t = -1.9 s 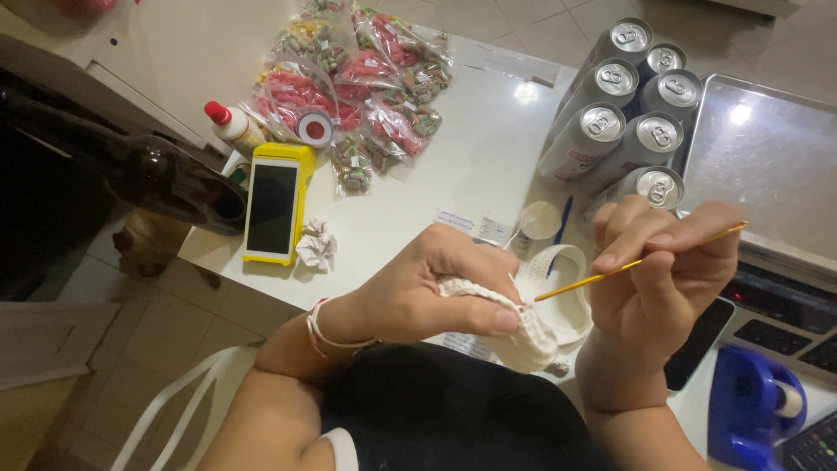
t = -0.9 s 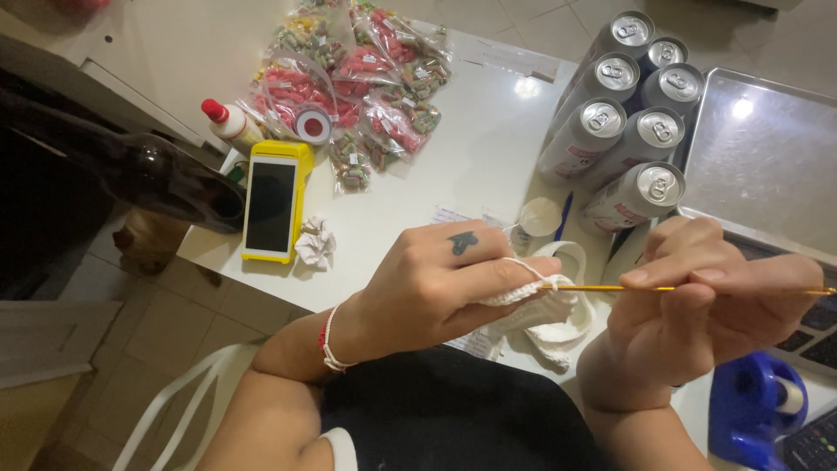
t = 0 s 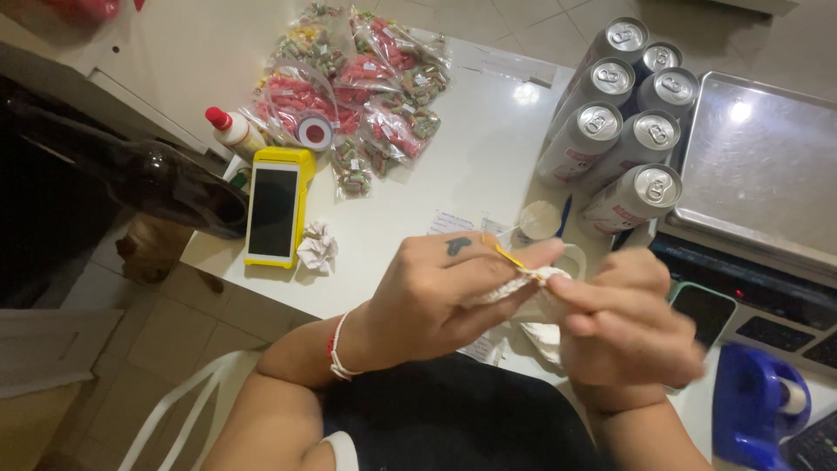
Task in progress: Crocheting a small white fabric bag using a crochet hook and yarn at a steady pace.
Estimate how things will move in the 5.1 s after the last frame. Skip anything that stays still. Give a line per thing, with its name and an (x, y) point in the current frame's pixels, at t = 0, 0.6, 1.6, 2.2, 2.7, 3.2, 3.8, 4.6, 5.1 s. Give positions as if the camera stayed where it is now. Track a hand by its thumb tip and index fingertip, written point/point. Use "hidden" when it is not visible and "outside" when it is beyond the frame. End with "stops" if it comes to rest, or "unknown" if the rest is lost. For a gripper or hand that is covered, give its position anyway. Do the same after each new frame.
gold crochet hook: (575, 301) (624, 249) (642, 252) (624, 243) (662, 274) (633, 309) (594, 287) (621, 259) (581, 286)
white crocheted bag: (530, 293) (526, 296) (522, 294) (509, 311) (519, 286) (521, 284) (524, 292) (522, 284) (516, 291)
left hand: (534, 287)/(550, 244) (523, 285)/(546, 260) (532, 292)/(535, 285) (519, 303)/(515, 307) (508, 255)/(540, 231) (507, 249)/(535, 228) (519, 284)/(541, 249) (498, 241)/(532, 220) (514, 282)/(539, 237)
right hand: (571, 320)/(608, 328) (642, 237)/(650, 242) (662, 249)/(671, 243) (644, 227)/(646, 228) (667, 258)/(694, 264) (652, 319)/(692, 322) (611, 309)/(644, 294) (640, 254)/(656, 251) (584, 296)/(596, 298)

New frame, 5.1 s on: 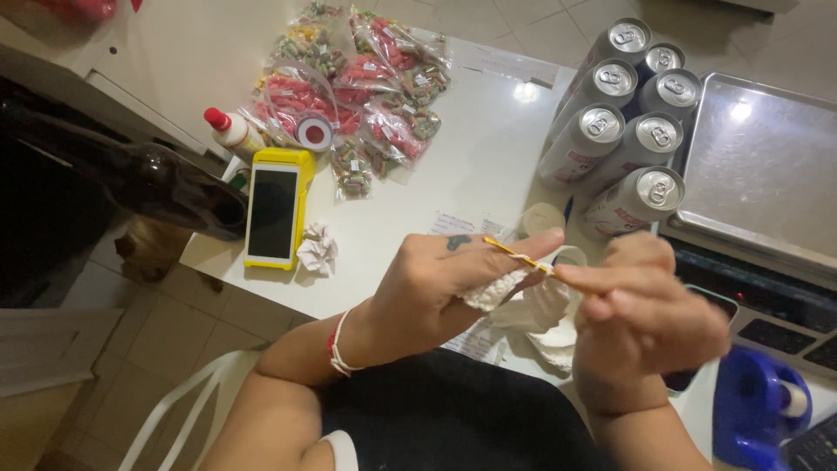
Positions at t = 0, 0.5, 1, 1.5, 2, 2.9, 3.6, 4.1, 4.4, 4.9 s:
gold crochet hook: (586, 290) (647, 271) (607, 249) (659, 279) (634, 334) (646, 251) (566, 302) (624, 265) (639, 268) (606, 245)
white crocheted bag: (521, 296) (514, 319) (512, 321) (518, 305) (520, 295) (519, 292) (519, 283) (516, 299) (511, 325) (507, 312)
left hand: (518, 286)/(543, 241) (528, 323)/(537, 310) (524, 322)/(527, 310) (513, 275)/(550, 259) (509, 256)/(546, 235) (517, 281)/(534, 269) (533, 221)/(499, 248) (526, 304)/(539, 288) (521, 320)/(545, 324) (514, 306)/(544, 290)
right hand: (589, 301)/(602, 303) (663, 270)/(678, 260) (625, 230)/(631, 234) (672, 268)/(694, 271) (640, 342)/(692, 362) (665, 246)/(687, 246) (571, 324)/(593, 342) (648, 266)/(662, 260) (662, 265)/(670, 257) (627, 230)/(632, 234)

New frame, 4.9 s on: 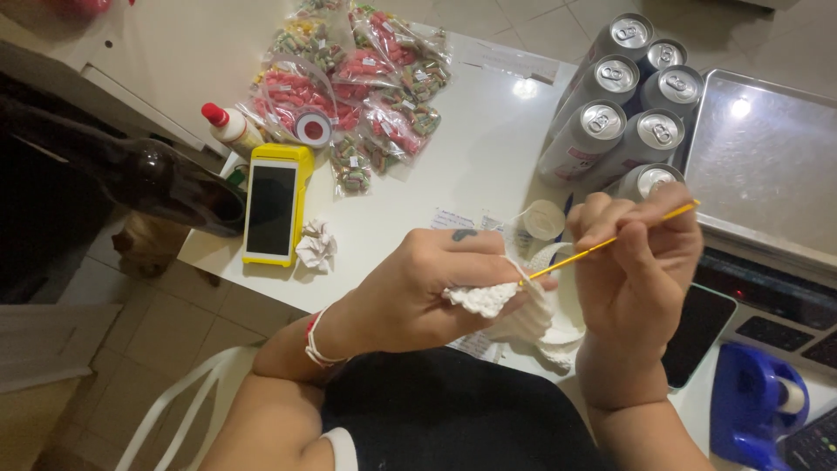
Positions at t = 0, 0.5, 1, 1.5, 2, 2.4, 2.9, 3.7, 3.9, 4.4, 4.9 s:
gold crochet hook: (609, 242) (666, 284) (587, 331) (643, 277) (625, 260) (584, 296) (647, 268) (654, 280) (662, 290) (573, 329) (644, 270)
white crocheted bag: (510, 309) (518, 294) (518, 279) (525, 283) (526, 282) (528, 282) (512, 307) (511, 289) (513, 288) (522, 279) (528, 288)
left hand: (517, 304)/(547, 287) (517, 273)/(546, 249) (504, 243)/(531, 218) (519, 279)/(549, 240) (521, 286)/(545, 213) (511, 266)/(549, 231) (515, 299)/(539, 301) (523, 277)/(527, 249) (521, 272)/(527, 246) (522, 248)/(517, 240) (525, 286)/(548, 244)
right hand: (631, 227)/(636, 231) (681, 277)/(701, 276) (591, 363)/(624, 370) (656, 279)/(676, 275) (647, 256)/(665, 260) (567, 306)/(593, 309) (664, 264)/(680, 258) (666, 270)/(686, 273) (668, 287)/(698, 284) (569, 352)/(603, 365) (661, 276)/(676, 266)

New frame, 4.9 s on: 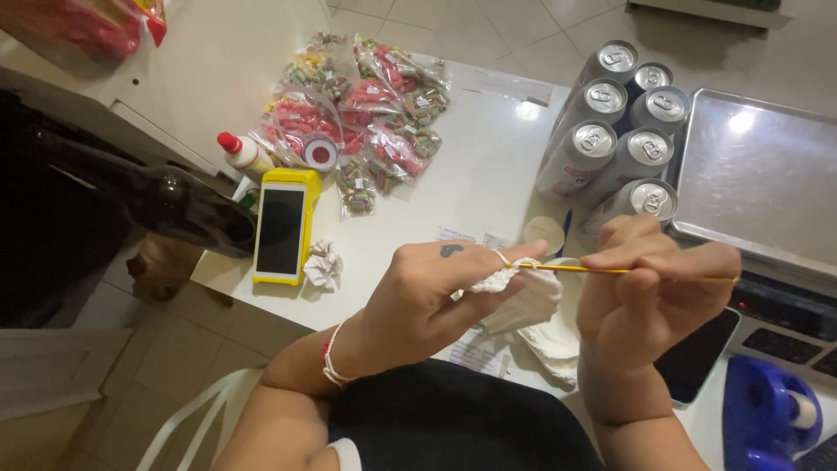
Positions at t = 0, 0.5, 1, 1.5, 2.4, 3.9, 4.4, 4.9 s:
gold crochet hook: (625, 272) (607, 264) (580, 283) (628, 263) (654, 281) (601, 240) (550, 302) (606, 261)
white crocheted bag: (518, 292) (517, 290) (518, 298) (508, 313) (514, 295) (501, 289) (500, 282) (499, 303)
left hand: (515, 290)/(535, 251) (503, 260)/(534, 226) (513, 288)/(532, 260) (512, 300)/(536, 309) (515, 276)/(541, 251) (504, 270)/(531, 242) (518, 255)/(505, 236) (505, 293)/(541, 283)
right hand: (640, 277)/(655, 268) (626, 259)/(642, 263) (593, 297)/(602, 284) (649, 261)/(659, 254) (661, 274)/(684, 276) (619, 227)/(626, 236) (567, 327)/(572, 339) (625, 258)/(635, 255)

